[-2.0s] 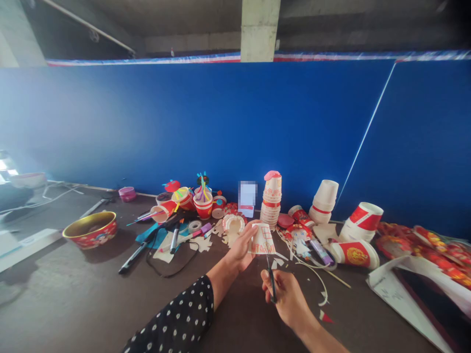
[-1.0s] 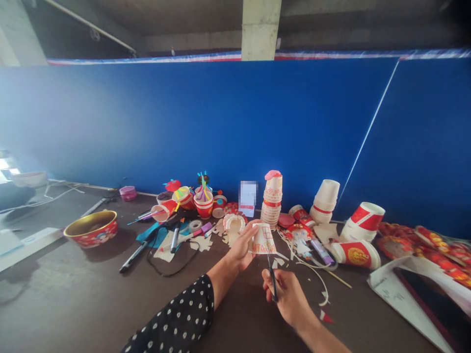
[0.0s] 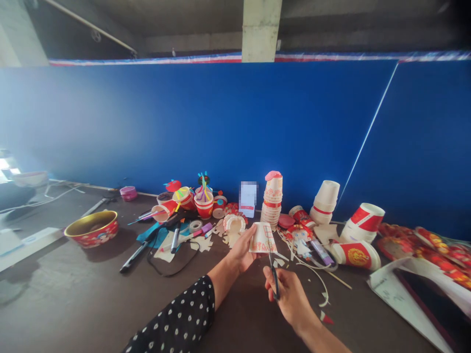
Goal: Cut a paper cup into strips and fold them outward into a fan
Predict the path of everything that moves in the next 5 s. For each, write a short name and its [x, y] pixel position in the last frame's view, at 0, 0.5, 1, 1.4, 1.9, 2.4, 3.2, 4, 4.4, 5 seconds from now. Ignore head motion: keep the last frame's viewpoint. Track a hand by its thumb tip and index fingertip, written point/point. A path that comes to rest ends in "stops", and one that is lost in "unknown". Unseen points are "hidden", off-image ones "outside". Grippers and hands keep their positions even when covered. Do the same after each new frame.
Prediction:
left hand: [256, 223]/[267, 228] [256, 224]/[263, 227] [250, 219]/[260, 222] [252, 221]/[257, 217] [253, 222]/[257, 216] [253, 221]/[257, 216] [253, 221]/[257, 216] [257, 224]/[260, 219] stops
right hand: [263, 267]/[268, 290] [262, 269]/[266, 291] [257, 276]/[268, 299] [258, 274]/[270, 297] [258, 274]/[271, 297] [259, 275]/[271, 299] [258, 275]/[269, 298] [259, 272]/[267, 296] stops

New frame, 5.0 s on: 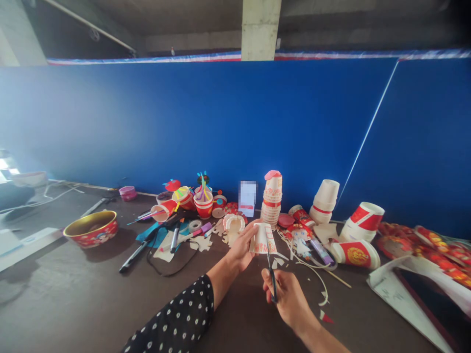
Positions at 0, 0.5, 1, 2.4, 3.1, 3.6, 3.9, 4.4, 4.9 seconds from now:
white paper cup with red print: [263, 239] [263, 239] [263, 239] [253, 233] [255, 235] stops
left hand: [259, 225]/[262, 220] [258, 225]/[262, 220] [257, 225]/[261, 220] [246, 219]/[258, 222] [249, 220]/[258, 221] stops

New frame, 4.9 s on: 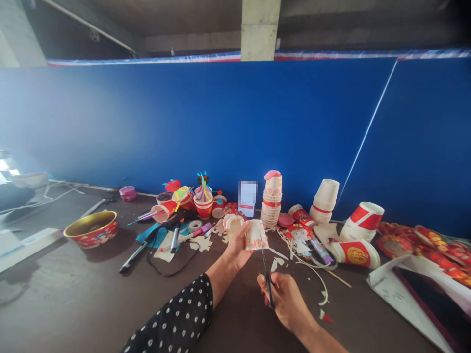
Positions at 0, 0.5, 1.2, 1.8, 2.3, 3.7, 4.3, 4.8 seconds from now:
right hand: [258, 277]/[266, 297] [257, 275]/[263, 295] [259, 273]/[264, 295] [260, 273]/[264, 294] [260, 272]/[265, 294] stops

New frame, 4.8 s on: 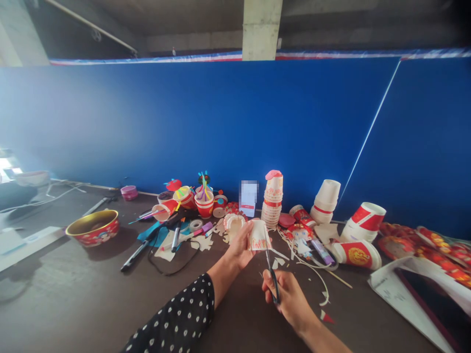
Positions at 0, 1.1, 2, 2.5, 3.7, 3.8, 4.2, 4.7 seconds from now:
right hand: [263, 269]/[264, 292] [257, 277]/[270, 297] [258, 275]/[270, 300] [257, 277]/[264, 297] [258, 274]/[266, 296] [258, 274]/[266, 296] [259, 272]/[265, 293] [260, 271]/[266, 293]

